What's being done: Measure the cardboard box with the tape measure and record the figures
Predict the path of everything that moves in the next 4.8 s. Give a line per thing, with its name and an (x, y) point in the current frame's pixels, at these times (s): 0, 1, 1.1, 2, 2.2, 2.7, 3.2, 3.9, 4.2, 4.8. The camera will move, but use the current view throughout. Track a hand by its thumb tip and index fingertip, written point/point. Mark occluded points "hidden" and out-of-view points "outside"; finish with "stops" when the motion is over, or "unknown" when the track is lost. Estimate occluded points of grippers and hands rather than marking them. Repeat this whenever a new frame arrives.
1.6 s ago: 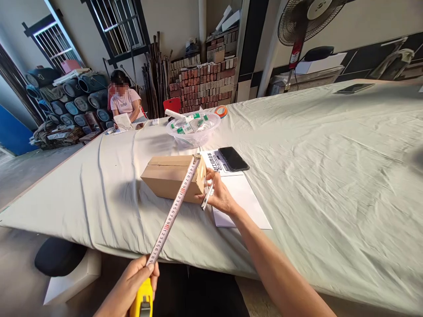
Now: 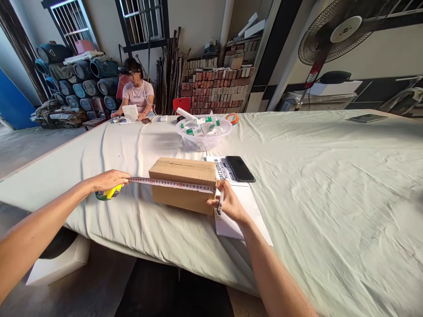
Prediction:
brown cardboard box: (182, 184) (189, 172) (190, 172) (177, 173) (174, 171) stops
yellow and green tape measure: (109, 191) (163, 281) (164, 283) (168, 289) (188, 283) (200, 266) (195, 268) stops
clear ballpoint pen: (220, 201) (232, 191) (232, 191) (208, 199) (247, 205) (254, 232) stops
left hand: (130, 181)/(126, 187) (172, 246)/(173, 256) (173, 248)/(173, 258) (175, 244)/(177, 253) (194, 236)/(200, 236) (213, 234)/(220, 228) (212, 237)/(214, 239) (212, 236)/(214, 237) (212, 237)/(212, 242) (213, 237)/(211, 242)
right hand: (207, 199)/(219, 190) (222, 183)/(223, 188) (222, 183)/(224, 187) (201, 192)/(209, 186) (231, 185)/(226, 186) (229, 220)/(229, 223) (227, 223)/(227, 228) stops

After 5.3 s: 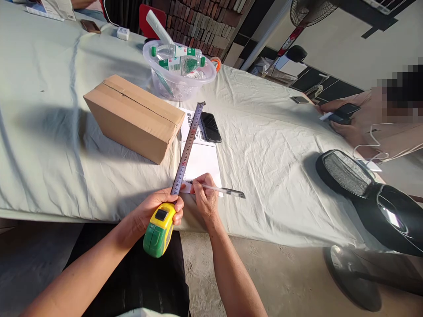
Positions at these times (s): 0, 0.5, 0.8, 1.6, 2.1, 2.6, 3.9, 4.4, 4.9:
brown cardboard box: (135, 118) (135, 118) (135, 118) (135, 118) (135, 118) (135, 118) (135, 122) (130, 130) (129, 126)
yellow and green tape measure: (159, 230) (159, 230) (159, 230) (159, 230) (159, 231) (159, 234) (99, 258) (83, 271) (103, 270)
clear ballpoint pen: (216, 189) (214, 189) (217, 189) (216, 188) (228, 191) (229, 190) (172, 155) (172, 161) (173, 158)
left hand: (179, 198)/(179, 201) (180, 198)/(182, 200) (180, 198)/(184, 199) (180, 198)/(189, 193) (180, 198)/(181, 199) (179, 201)/(188, 198) (119, 218)/(124, 221) (105, 238)/(111, 241) (116, 231)/(121, 233)
right hand: (196, 181)/(196, 187) (196, 183)/(196, 188) (198, 182)/(198, 188) (197, 182)/(197, 188) (209, 178)/(206, 184) (209, 175)/(207, 181) (156, 159)/(174, 144) (160, 163)/(172, 146) (160, 161)/(174, 143)

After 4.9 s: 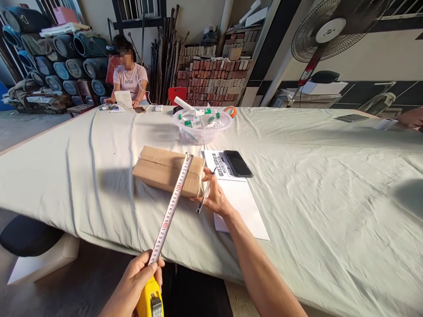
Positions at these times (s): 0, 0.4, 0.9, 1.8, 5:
brown cardboard box: (169, 172) (178, 174) (179, 177) (188, 171) (176, 168)
yellow and green tape measure: (150, 299) (114, 289) (87, 206) (121, 238) hidden
clear ballpoint pen: (204, 195) (216, 197) (221, 196) (226, 190) (252, 204)
left hand: (161, 261)/(163, 265) (143, 244)/(143, 255) (118, 191)/(117, 198) (146, 211)/(146, 217) unknown
right hand: (193, 199)/(204, 183) (203, 192)/(215, 180) (206, 194)/(218, 183) (213, 182)/(221, 180) (242, 176)/(233, 175)

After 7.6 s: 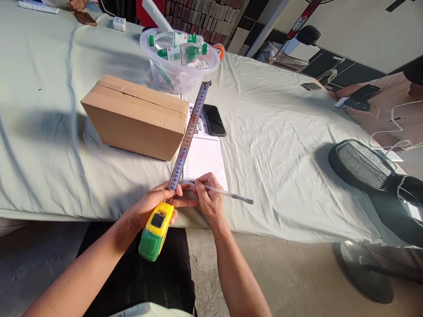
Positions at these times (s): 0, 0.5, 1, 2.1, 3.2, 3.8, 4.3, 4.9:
brown cardboard box: (136, 116) (136, 116) (136, 116) (136, 116) (130, 121) (133, 133) (142, 120) (148, 130)
yellow and green tape measure: (156, 232) (156, 231) (156, 232) (157, 233) (147, 239) (103, 267) (125, 268) (14, 265)
clear ballpoint pen: (221, 192) (218, 191) (219, 191) (227, 194) (178, 154) (178, 158) (183, 154) (204, 155)
left hand: (178, 191)/(179, 195) (178, 191)/(179, 195) (178, 192)/(180, 195) (178, 193)/(179, 196) (165, 201)/(168, 208) (121, 230)/(126, 237) (135, 228)/(138, 233) (78, 208)/(82, 214)
right hand: (198, 180)/(197, 187) (197, 181)/(197, 187) (198, 181)/(197, 187) (203, 180)/(202, 187) (166, 157)/(178, 141) (171, 155)/(178, 142) (167, 155)/(184, 139) (187, 154)/(198, 140)

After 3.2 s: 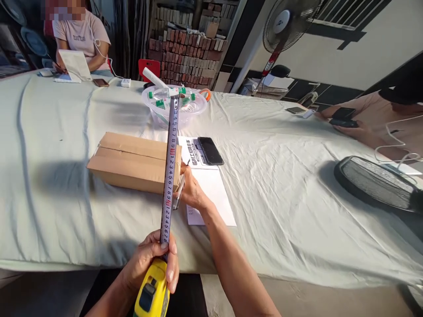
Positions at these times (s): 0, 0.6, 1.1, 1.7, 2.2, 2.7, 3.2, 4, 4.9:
brown cardboard box: (135, 164) (138, 174) (146, 163) (151, 173) (157, 176) (169, 157) (169, 152) (137, 158) (139, 151)
yellow and green tape measure: (153, 292) outside outside outside (15, 222) (63, 270) (146, 297) (133, 313) (172, 287)
clear ballpoint pen: (180, 189) (181, 193) (185, 190) (204, 192) (205, 193) (209, 179) (211, 176) (175, 194) (239, 238)
left hand: (169, 244)/(173, 253) (125, 282)/(131, 291) (140, 278)/(143, 284) (86, 257)/(88, 263) (72, 196)/(70, 203) (103, 220)/(104, 226) (155, 244)/(156, 247) (140, 262)/(142, 267) (189, 234)/(201, 224)
right hand: (169, 193)/(179, 177) (173, 191)/(179, 179) (170, 192)/(184, 176) (187, 193)/(197, 178) (188, 191)/(198, 178) (197, 173)/(205, 172) (200, 168)/(204, 173) (161, 199)/(175, 180) (208, 218)/(208, 224)

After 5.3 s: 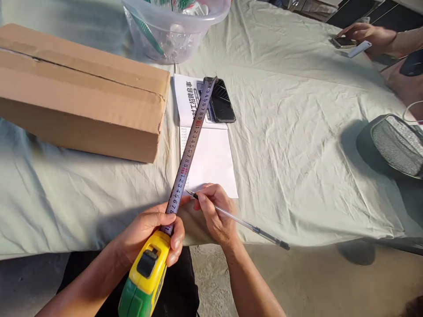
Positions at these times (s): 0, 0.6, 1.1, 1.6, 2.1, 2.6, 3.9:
clear ballpoint pen: (238, 220) (236, 219) (237, 219) (241, 221) (238, 221) (239, 220) (251, 227)
right hand: (201, 195)/(198, 199) (198, 194)/(198, 200) (200, 194)/(200, 200) (202, 195)/(201, 202) (201, 195)/(201, 202) (204, 194)/(202, 202) (216, 194)/(211, 201)

